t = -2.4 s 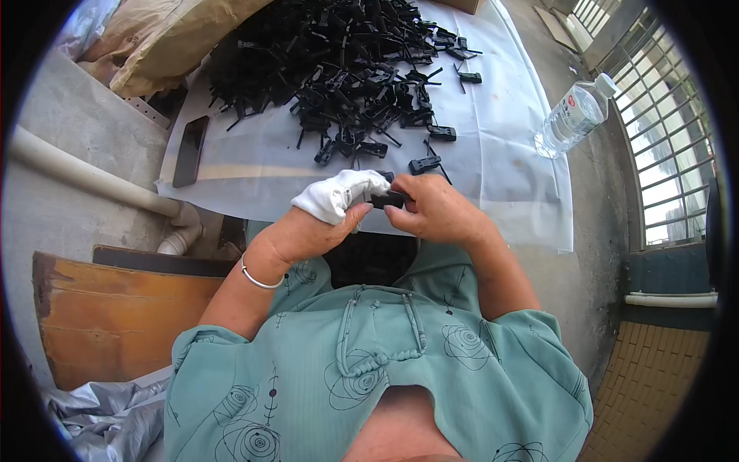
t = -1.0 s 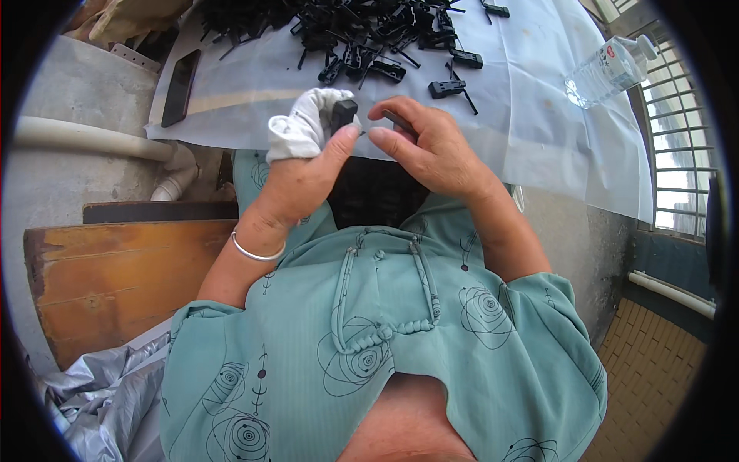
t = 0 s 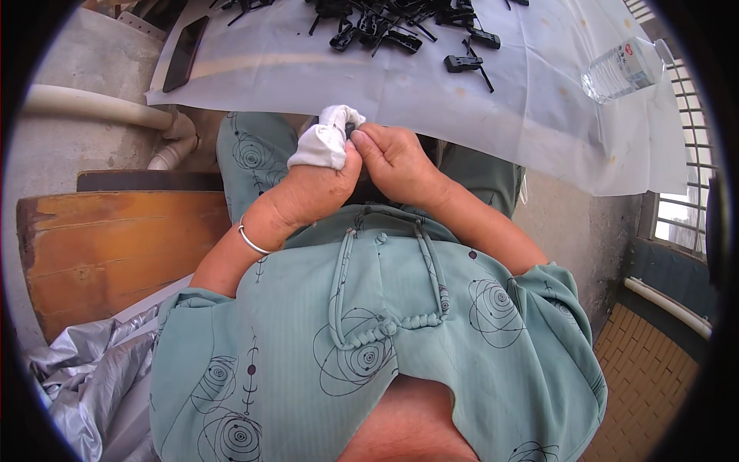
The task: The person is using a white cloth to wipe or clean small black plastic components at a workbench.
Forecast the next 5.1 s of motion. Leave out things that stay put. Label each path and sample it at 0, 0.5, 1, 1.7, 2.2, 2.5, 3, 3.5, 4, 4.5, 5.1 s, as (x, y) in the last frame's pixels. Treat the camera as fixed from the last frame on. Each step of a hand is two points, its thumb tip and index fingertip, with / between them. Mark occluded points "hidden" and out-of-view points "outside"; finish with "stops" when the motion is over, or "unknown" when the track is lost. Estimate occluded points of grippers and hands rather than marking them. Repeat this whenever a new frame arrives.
black plastic component: hidden hidden (363, 145) (358, 148) (344, 146) (356, 153) (358, 151) hidden hidden hidden hidden
black plastic component: hidden hidden hidden hidden hidden hidden hidden (383, 155) (371, 157) (362, 148) (346, 138)
left hand: (354, 146)/(362, 124) (354, 178)/(353, 170) (354, 155)/(359, 139) (359, 156)/(356, 130) (346, 143)/(350, 129) (350, 161)/(367, 142) (362, 166)/(370, 149) (339, 144)/(342, 129) (366, 158)/(367, 142) (363, 160)/(366, 142) (354, 148)/(352, 127)
right hand: (358, 134)/(364, 148) (383, 157)/(392, 153) (356, 157)/(369, 161) (359, 148)/(363, 168) (370, 162)/(372, 157) (361, 163)/(373, 168) (363, 156)/(369, 171) (379, 183)/(379, 169) (371, 171)/(373, 149) (368, 147)/(375, 161) (371, 160)/(375, 156)

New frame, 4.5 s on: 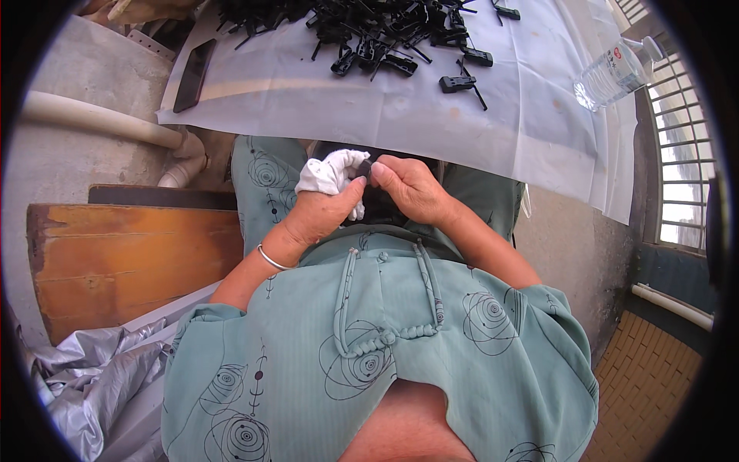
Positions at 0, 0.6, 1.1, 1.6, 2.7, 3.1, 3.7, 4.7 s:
black plastic component: (364, 170) (348, 160) (353, 162) (375, 156) hidden hidden hidden hidden
black plastic component: (456, 83) (456, 83) (456, 83) (456, 83) (390, 112) (376, 110) (370, 113) hidden
left hand: (365, 181)/(367, 163) (356, 169)/(354, 149) (354, 177)/(366, 159) (370, 164)/(375, 143) (386, 117)/(391, 101) (377, 124)/(374, 94) (369, 123)/(380, 102) (325, 86)/(332, 70)
right hand: (369, 168)/(376, 181) (373, 181)/(376, 177) (370, 167)/(377, 165) (396, 146)/(401, 142) (389, 99)/(405, 103) (382, 113)/(389, 128) (385, 122)/(388, 119) (369, 70)/(393, 63)

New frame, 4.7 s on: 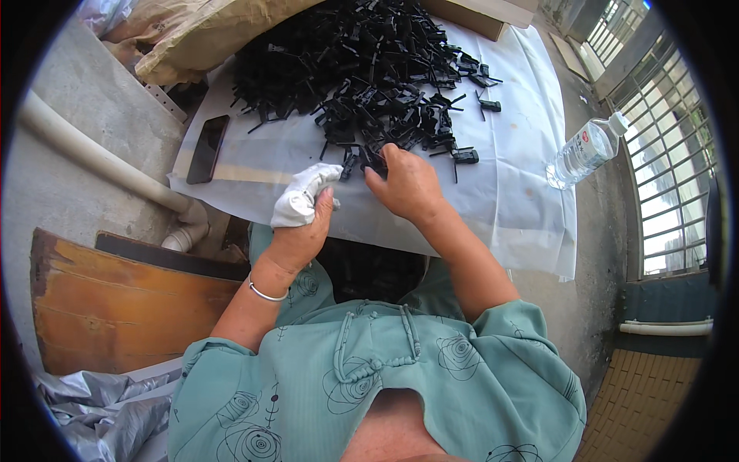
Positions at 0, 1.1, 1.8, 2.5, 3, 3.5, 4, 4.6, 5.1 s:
black plastic component: (379, 159) (374, 226) (370, 214) (360, 209) (353, 193) (356, 207) (358, 210) (369, 210) hidden
left hand: (331, 188)/(337, 173) (368, 231)/(377, 205) (367, 222)/(374, 199) (361, 217)/(364, 192) (354, 202)/(356, 182) (360, 219)/(372, 194) (363, 222)/(369, 199) (369, 225)/(375, 202) (367, 217)/(375, 200)
right hand: (367, 170)/(388, 162) (373, 223)/(388, 221) (373, 208)/(377, 224) (367, 205)/(367, 224) (372, 225)/(373, 218) (372, 223)/(379, 218) (370, 220)/(376, 231) (372, 215)/(381, 226) (399, 174)/(412, 169)

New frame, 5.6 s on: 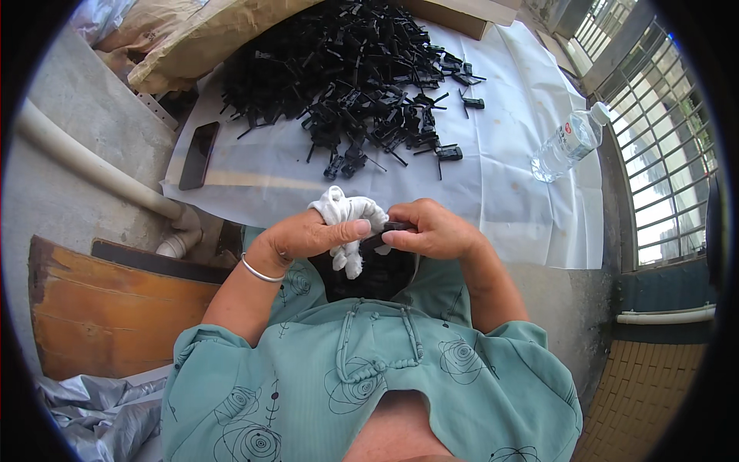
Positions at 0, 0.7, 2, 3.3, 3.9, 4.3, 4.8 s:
black plastic component: (396, 229) (356, 200) (355, 210) hidden hidden hidden hidden
black plastic component: (354, 159) (354, 159) (354, 159) (383, 251) (373, 197) (361, 205) (355, 203)
left hand: (377, 236)/(382, 225) (357, 213)/(360, 195) (359, 221)/(367, 196) (367, 253)/(376, 241) (361, 206)/(365, 192) (359, 218)/(359, 197) (360, 212)/(354, 187)
right hand: (387, 240)/(396, 235) (365, 200)/(374, 212) (362, 215)/(367, 216) (391, 215)/(403, 223) (355, 224)/(369, 215) (365, 208)/(373, 220) (370, 206)/(367, 213)

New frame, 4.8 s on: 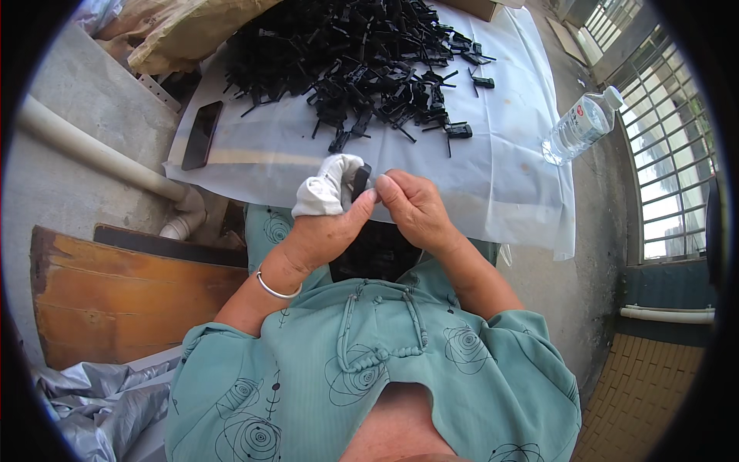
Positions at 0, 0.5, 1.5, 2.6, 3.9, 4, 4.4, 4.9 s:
black plastic component: (338, 141) (338, 141) (346, 150) (368, 184) (364, 185) (352, 179) (367, 192) (368, 194)
left hand: (366, 189)/(360, 164) (362, 200)/(375, 178) (322, 182)/(327, 158) (367, 196)/(368, 176) (366, 196)/(362, 174) (358, 184)/(354, 165) (366, 200)/(376, 177) (369, 205)/(375, 184)
right hand: (376, 183)/(373, 191) (371, 196)/(374, 189) (372, 146)/(381, 143) (375, 180)/(386, 186) (368, 186)/(363, 202) (376, 189)/(376, 193) (372, 195)/(377, 197) (368, 199)/(374, 211)

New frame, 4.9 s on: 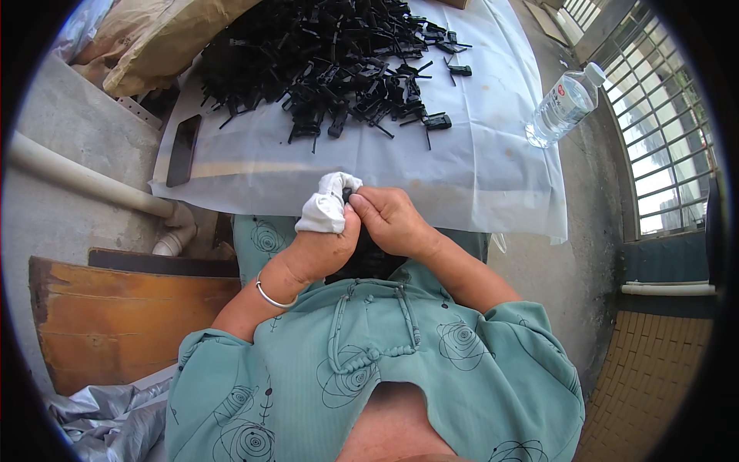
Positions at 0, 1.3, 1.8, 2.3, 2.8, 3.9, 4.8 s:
black plastic component: (436, 121) (351, 183) (353, 197) (345, 188) (334, 185) hidden hidden
black plastic component: hidden (406, 124) (406, 124) (406, 124) (406, 124) (381, 147) (347, 185)
left hand: (352, 205)/(356, 184) (342, 178)/(357, 179) (354, 195)/(358, 177) (347, 197)/(346, 174) (341, 188)/(344, 165) (341, 185)/(352, 181) (351, 193)/(349, 173)
right hand: (351, 200)/(358, 211) (367, 220)/(371, 212) (358, 175)/(372, 178) (353, 191)/(358, 202) (366, 199)/(366, 195) (399, 171)/(403, 167) (354, 185)/(361, 198)

